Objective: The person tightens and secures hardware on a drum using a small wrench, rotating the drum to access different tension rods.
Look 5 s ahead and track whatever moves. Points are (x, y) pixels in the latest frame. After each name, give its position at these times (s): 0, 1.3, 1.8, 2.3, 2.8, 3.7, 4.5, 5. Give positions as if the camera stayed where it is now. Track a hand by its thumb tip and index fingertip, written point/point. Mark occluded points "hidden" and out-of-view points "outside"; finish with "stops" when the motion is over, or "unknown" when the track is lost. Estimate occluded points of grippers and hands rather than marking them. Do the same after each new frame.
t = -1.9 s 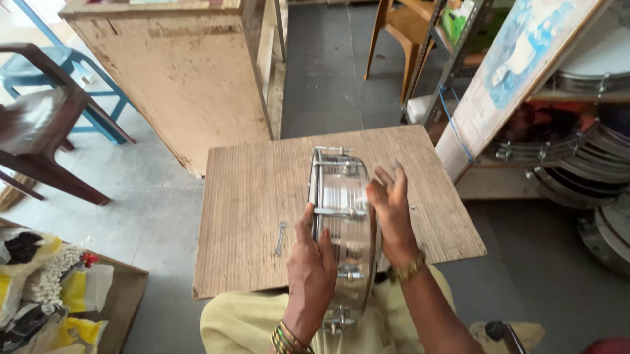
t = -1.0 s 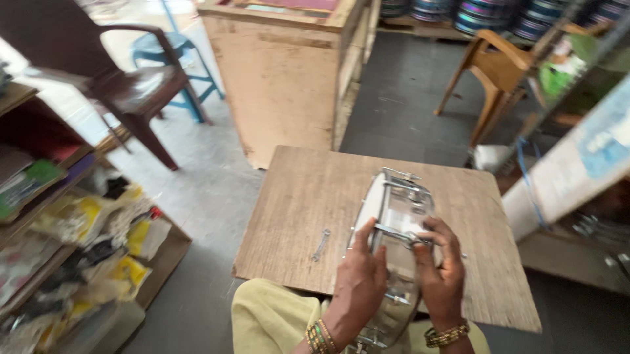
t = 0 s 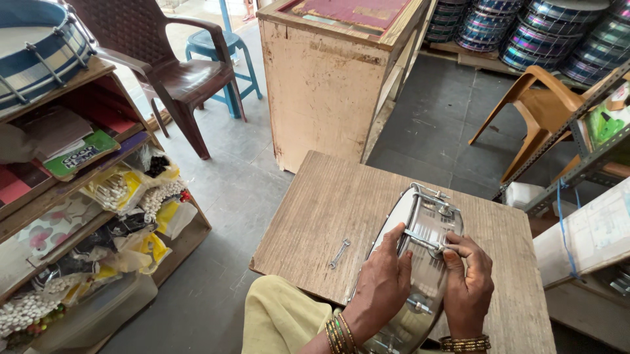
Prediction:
steel drum with white head: (413, 264) (428, 260) (428, 271) (423, 276) (422, 270) (416, 263) (373, 259) (324, 267)
left hand: (408, 254)/(400, 221) (413, 246)/(405, 216) (422, 249)/(416, 217) (421, 248)/(414, 217) (422, 236)/(416, 209) (401, 230)/(393, 202) (335, 238)/(334, 225) (257, 262)/(266, 253)
right hand: (447, 249)/(449, 248) (450, 245)/(450, 243) (461, 249)/(462, 245) (439, 307)/(450, 285) (439, 294)/(440, 285) (424, 284)/(428, 276) (476, 314)/(475, 314) (410, 319)/(413, 310)

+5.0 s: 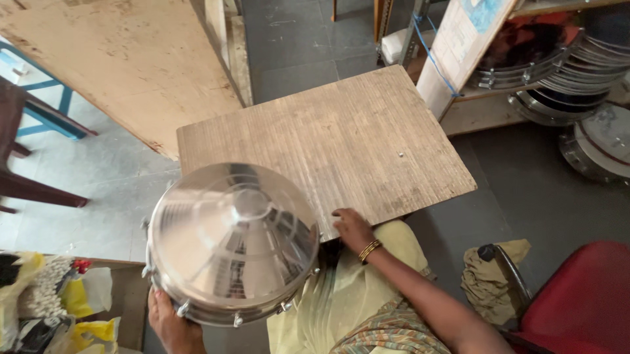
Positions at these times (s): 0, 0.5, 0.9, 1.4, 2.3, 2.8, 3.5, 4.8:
steel drum with white head: (234, 243) (237, 215) (262, 149) (272, 151) (259, 164) (266, 170) (257, 168) (256, 185)
small silver wrench: (241, 221) (241, 221) (241, 221) (241, 221) (241, 221) hidden hidden (359, 185)
left hand: (158, 294)/(165, 276) (187, 254)/(175, 230) (206, 96)/(199, 100) (228, 101)/(220, 100) (197, 111)/(179, 110) (223, 110)/(203, 104) (227, 114)/(207, 104) (211, 165)/(192, 145)
right hand: (336, 224)/(335, 215) (330, 246)/(330, 234) (324, 270)/(322, 262) (255, 260)/(251, 246) (289, 256)/(275, 247) (275, 267)/(257, 258) (307, 227)/(302, 215) (357, 176)/(349, 178)

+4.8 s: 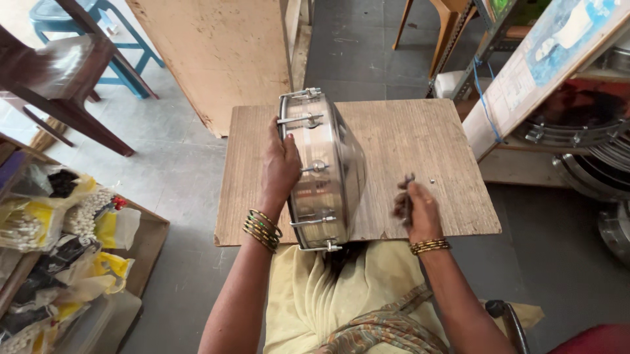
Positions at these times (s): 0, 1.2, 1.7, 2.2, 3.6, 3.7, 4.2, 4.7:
steel drum with white head: (320, 169) (325, 189) (323, 188) (322, 189) (329, 194) (330, 194) (331, 194) (335, 194)
small silver wrench: (408, 199) (402, 194) (376, 169) (362, 176) (362, 190) (366, 176) (382, 162) (359, 152)
left hand: (289, 139)/(276, 119) (300, 170)/(277, 143) (311, 201)/(284, 170) (312, 209)/(286, 177) (321, 213)/(293, 180) (322, 211)/(294, 177) (324, 209)/(296, 174) (328, 208)/(303, 176)
right hand: (408, 190)/(399, 191) (405, 191)/(390, 189) (384, 165)/(388, 147) (360, 174)/(362, 161) (358, 191)/(360, 179) (360, 171)/(364, 152) (385, 156)/(387, 136) (357, 128)/(351, 113)

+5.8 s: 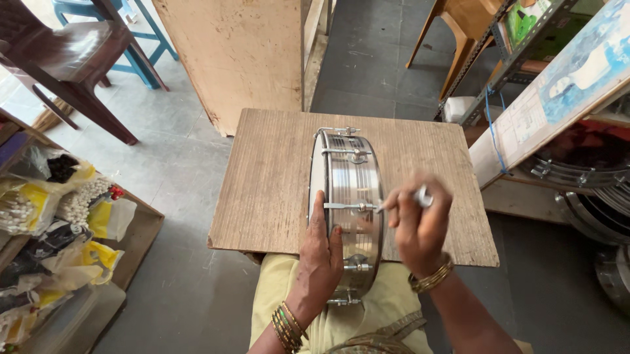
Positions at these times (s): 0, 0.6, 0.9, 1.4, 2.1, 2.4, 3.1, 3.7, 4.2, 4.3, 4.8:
small silver wrench: (404, 202) (386, 177) (390, 211) (384, 178) (367, 174) (382, 207) (394, 201) (376, 180) (387, 188) (379, 182) (394, 205)
left hand: (337, 229)/(316, 192) (335, 227)/(316, 190) (336, 229)/(316, 192) (331, 227)/(311, 192) (332, 228)/(310, 191) (335, 230)/(313, 193) (335, 231)/(316, 195) (341, 230)/(323, 193) stops
right hand: (402, 192)/(408, 177) (388, 154)/(387, 130) (388, 208)/(392, 190) (389, 158)/(389, 138) (369, 148)/(366, 130) (387, 203)/(391, 191) (393, 190)/(398, 171) (377, 153)/(372, 134) (389, 177)/(394, 154) (375, 158)/(370, 139) (398, 192)/(406, 173)

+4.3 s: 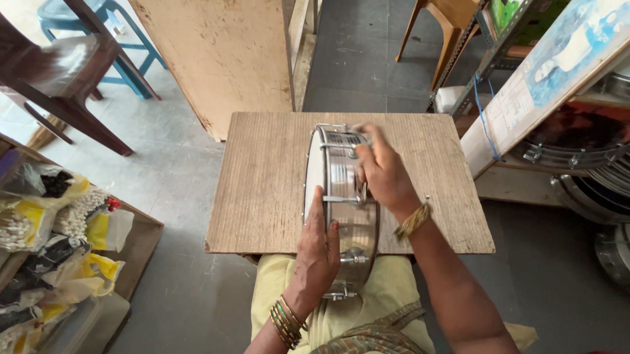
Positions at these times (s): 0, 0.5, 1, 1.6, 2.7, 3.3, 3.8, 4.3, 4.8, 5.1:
steel drum with white head: (342, 209) (341, 206) (341, 209) (339, 206) (331, 203) (330, 209) (337, 225) (341, 221) (337, 216) (337, 216)
small silver wrench: (364, 173) (378, 193) (362, 171) (363, 169) (365, 195) (350, 164) (360, 183) (388, 233) (367, 194) (392, 208)
left hand: (333, 224)/(316, 188) (333, 222)/(314, 186) (330, 222)/(312, 186) (328, 221)/(307, 186) (317, 224)/(297, 189) (315, 224)/(295, 190) (332, 174)/(297, 143) (328, 192)/(305, 158) (327, 196)/(301, 161) (324, 194)/(299, 161)
right hand: (358, 150)/(353, 132) (381, 180)/(386, 161) (361, 144)/(357, 123) (358, 151)/(356, 132) (363, 192)/(365, 178) (342, 142)/(336, 131) (352, 163)/(347, 147) (390, 232)/(391, 217) (363, 180)/(358, 162) (392, 198)/(395, 181)

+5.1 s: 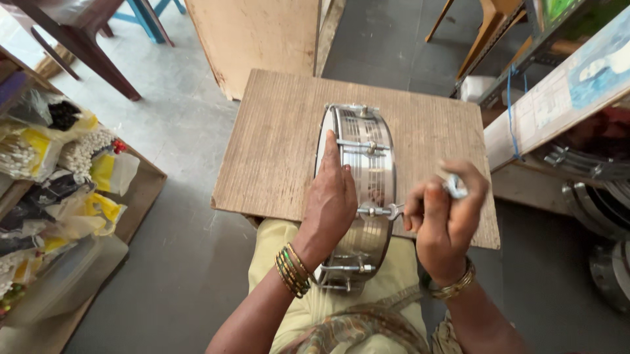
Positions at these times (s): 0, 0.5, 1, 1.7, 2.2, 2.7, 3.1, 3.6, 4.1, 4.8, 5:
steel drum with white head: (358, 197) (358, 198) (364, 209) (360, 213) (358, 209) (364, 213) (366, 217) (365, 215) (361, 220) stops
small silver wrench: (426, 198) (406, 196) (458, 198) (391, 159) (408, 164) (417, 204) (404, 151) (398, 169) (403, 214) (398, 210) (386, 169)
left hand: (347, 171)/(325, 131) (348, 172)/(324, 129) (347, 197)/(329, 156) (351, 220)/(332, 178) (347, 217)/(326, 175) (351, 220)/(330, 177) (351, 225)/(331, 182) (348, 224)/(328, 179) (346, 227)/(324, 182) (343, 225)/(321, 181) (339, 227)/(315, 183)
right hand: (428, 187)/(436, 169) (400, 189)/(404, 170) (473, 189)/(481, 175) (389, 129)/(378, 121) (405, 151)/(411, 131) (425, 194)/(440, 184) (408, 120)/(403, 107) (400, 138)/(398, 117) (383, 217)/(403, 199) (388, 213)/(406, 203) (393, 138)/(390, 122)

